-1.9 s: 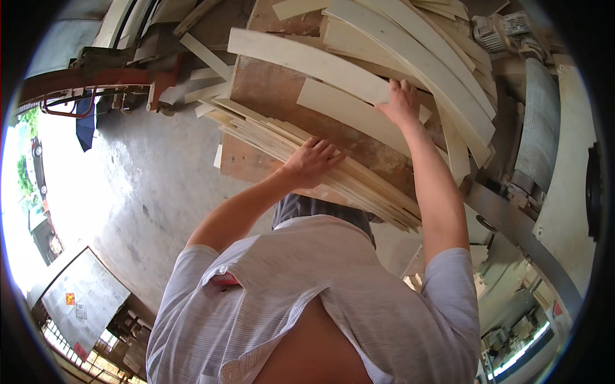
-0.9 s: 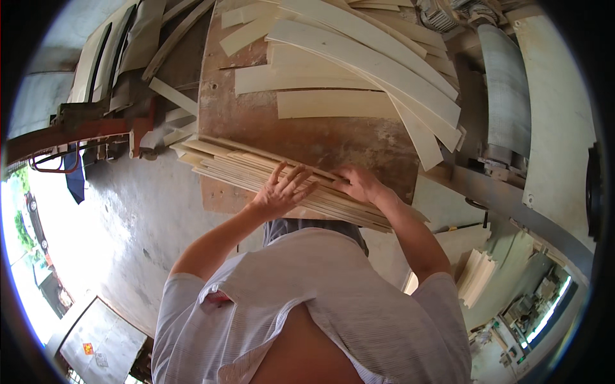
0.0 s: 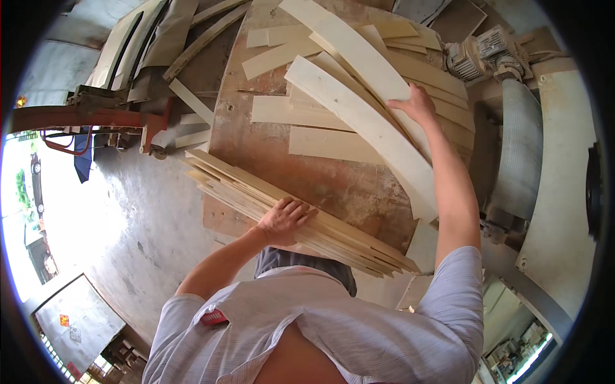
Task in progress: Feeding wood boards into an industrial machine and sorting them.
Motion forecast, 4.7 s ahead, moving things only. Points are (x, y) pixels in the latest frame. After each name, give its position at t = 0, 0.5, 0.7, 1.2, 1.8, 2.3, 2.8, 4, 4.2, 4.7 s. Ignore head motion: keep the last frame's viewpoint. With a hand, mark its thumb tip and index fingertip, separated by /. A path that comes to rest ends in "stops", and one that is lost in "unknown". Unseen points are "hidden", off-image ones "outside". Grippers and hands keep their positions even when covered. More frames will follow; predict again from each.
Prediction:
thick stack of pale wood slats: (298, 217) (297, 220) (299, 218) (297, 221) (293, 219) (292, 214) (293, 221) (282, 205) (270, 211) (277, 202)
small bunch of pale wood slats: (380, 91) (375, 111) (363, 121) (360, 132) (318, 177) (314, 207) hidden hidden hidden hidden
pale wood slat: (377, 46) (377, 46) (377, 46) (377, 46) (377, 46) (377, 46) (361, 126) hidden hidden hidden
left hand: (299, 231)/(314, 210) (298, 234)/(314, 209) (298, 235)/(314, 210) (297, 235)/(314, 209) (296, 236)/(314, 211) (297, 239)/(320, 206) (296, 237)/(318, 207) (271, 219)/(268, 188) (184, 155)/(170, 145) (189, 143)/(202, 136)
right hand: (388, 103)/(407, 85) (400, 131)/(412, 115) (389, 158)/(404, 142) (377, 170)/(405, 139) (345, 205)/(352, 190) (339, 200)/(345, 185) (387, 159)/(398, 149) (310, 246)/(312, 210) (306, 247)/(308, 211) (311, 242)/(315, 203)

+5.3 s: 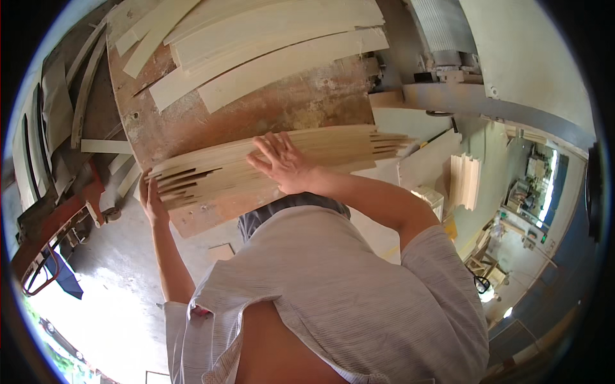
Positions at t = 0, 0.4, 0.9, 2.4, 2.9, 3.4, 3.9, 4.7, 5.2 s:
thick stack of pale wood slats: (274, 163) (263, 163) (270, 159) (276, 161) (263, 163) (263, 160) (264, 165) stops
left hand: (150, 181)/(148, 169) (143, 199)/(137, 186) (167, 184)/(142, 178) (230, 184)/(213, 152) (124, 192)/(130, 183) (164, 185)/(161, 171) (164, 185)/(163, 175) (245, 196)/(239, 156) (244, 194)/(239, 154)
right hand: (276, 178)/(249, 157) (258, 190)/(231, 164) (261, 194)/(235, 164) (381, 118)/(369, 111) (383, 113)/(370, 108) (379, 115)/(364, 110) (373, 117)/(361, 112) (344, 109)/(352, 93) (262, 132)/(254, 106)

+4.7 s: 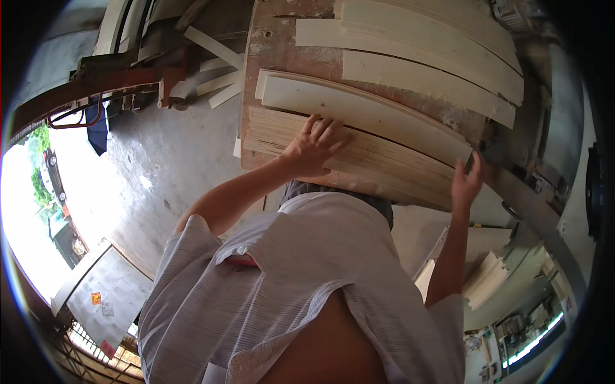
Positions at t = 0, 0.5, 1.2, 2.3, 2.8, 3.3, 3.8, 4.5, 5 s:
thick stack of pale wood slats: (360, 154) (359, 152) (360, 151) (359, 170) (364, 165) (357, 174) stops
bundle of pale wood slats: (423, 56) (423, 56) (423, 56) (423, 56) (423, 56) (429, 56) (432, 62) (417, 79) (428, 78)
left hand: (329, 170)/(351, 135) (331, 169)/(353, 133) (331, 179)/(347, 140) (296, 182)/(329, 138) (308, 161)/(323, 129) (304, 18)/(274, 21) (355, 19)/(312, 13) (337, 45)/(321, 38) (358, 30)/(344, 16)
right hand: (456, 159)/(469, 151) (380, 127)/(387, 101) (356, 185)/(370, 135) (368, 193)/(357, 146) (365, 177)/(365, 146) (526, 91)/(537, 107) (515, 84)/(515, 89) (501, 111)/(499, 113) (498, 141)/(497, 143)

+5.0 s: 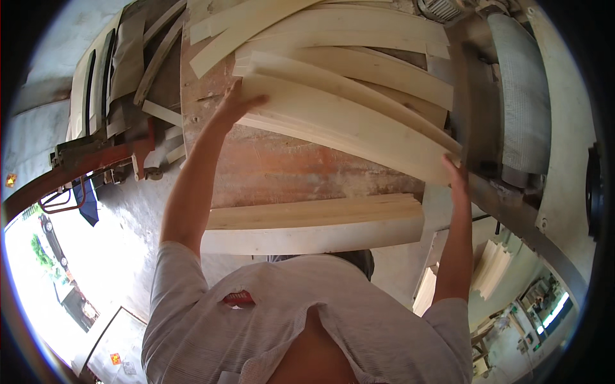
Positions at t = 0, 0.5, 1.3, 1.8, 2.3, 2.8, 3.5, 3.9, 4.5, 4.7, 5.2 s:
bundle of pale wood slats: (351, 115) (352, 123) (321, 156) (316, 153) (309, 147) (311, 159) (284, 226) (288, 230) hidden hidden hidden
left hand: (263, 99)/(251, 84) (268, 106)/(256, 88) (225, 172)/(204, 140) (227, 174)/(204, 140) (230, 177)/(206, 142) (260, 173)/(256, 153) (207, 252)/(205, 227) (213, 254)/(206, 234) (183, 224)/(205, 220) (183, 223)/(208, 218) (187, 221)/(210, 215)
right hand: (443, 152)/(445, 152) (445, 169)/(451, 162) (425, 185)/(438, 154) (406, 176)/(418, 150) (327, 171)/(325, 149) (320, 173)/(315, 152) (314, 258)/(312, 219) (309, 260)/(302, 229) (449, 185)/(434, 184) (441, 193)/(419, 197) (437, 191)/(416, 197)

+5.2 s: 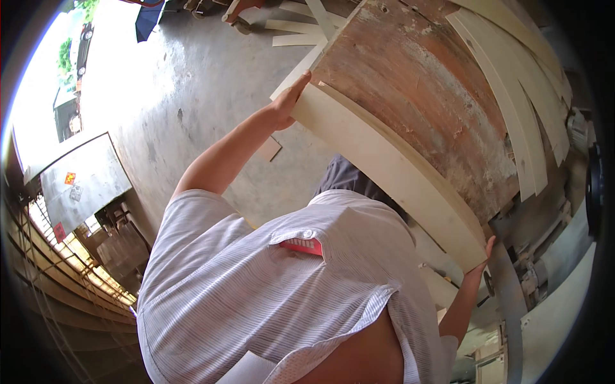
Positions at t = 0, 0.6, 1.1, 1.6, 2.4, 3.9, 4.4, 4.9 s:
thick stack of pale wood slats: (399, 168) (393, 182) stops
bundle of pale wood slats: (519, 91) (519, 91) (516, 86) (505, 94) (483, 128) (468, 147) (465, 141) (463, 135)
yellowish wood slats: hidden (509, 17) (515, 27) (497, 30) (486, 26) hidden hidden hidden
left hand: (307, 72)/(325, 88) (404, 49)/(400, 18) (502, 36)/(502, 2) (482, 35)/(488, 7) (451, 24)/(455, 1) (446, 136)/(470, 118) (436, 123)/(460, 115) (439, 115)/(460, 107)
right hand: (494, 237)/(476, 227) (521, 129)/(541, 123) (534, 81)/(549, 82) (519, 96)/(537, 93) (487, 146)/(510, 120) (483, 179)/(492, 167) (475, 174)/(486, 159) (478, 168)/(488, 152)

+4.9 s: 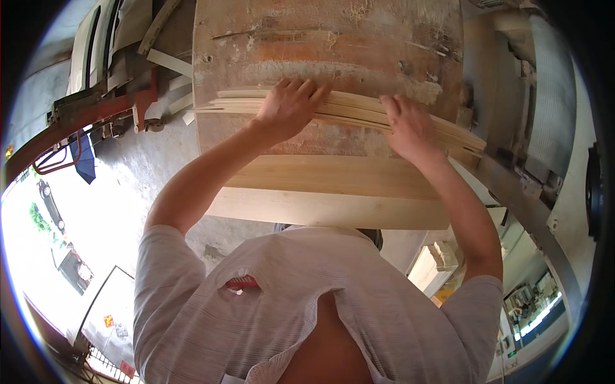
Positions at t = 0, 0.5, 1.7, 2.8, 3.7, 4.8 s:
thick stack of pale wood slats: (329, 192) (329, 192) (329, 192) (329, 192) (329, 192) (283, 187)
bundle of pale wood slats: (348, 110) (329, 106) (351, 109) (350, 102) (268, 211) hidden
left hand: (311, 112)/(324, 88) (202, 81)/(204, 72) (257, 111)/(242, 78) (245, 107)/(245, 79) (182, 194)/(194, 181) (185, 204)/(196, 179)
right hand: (390, 125)/(386, 103) (386, 126)/(387, 96) (459, 110)/(468, 99) (396, 126)/(408, 98) (361, 215)/(367, 185) (309, 204)/(327, 182)

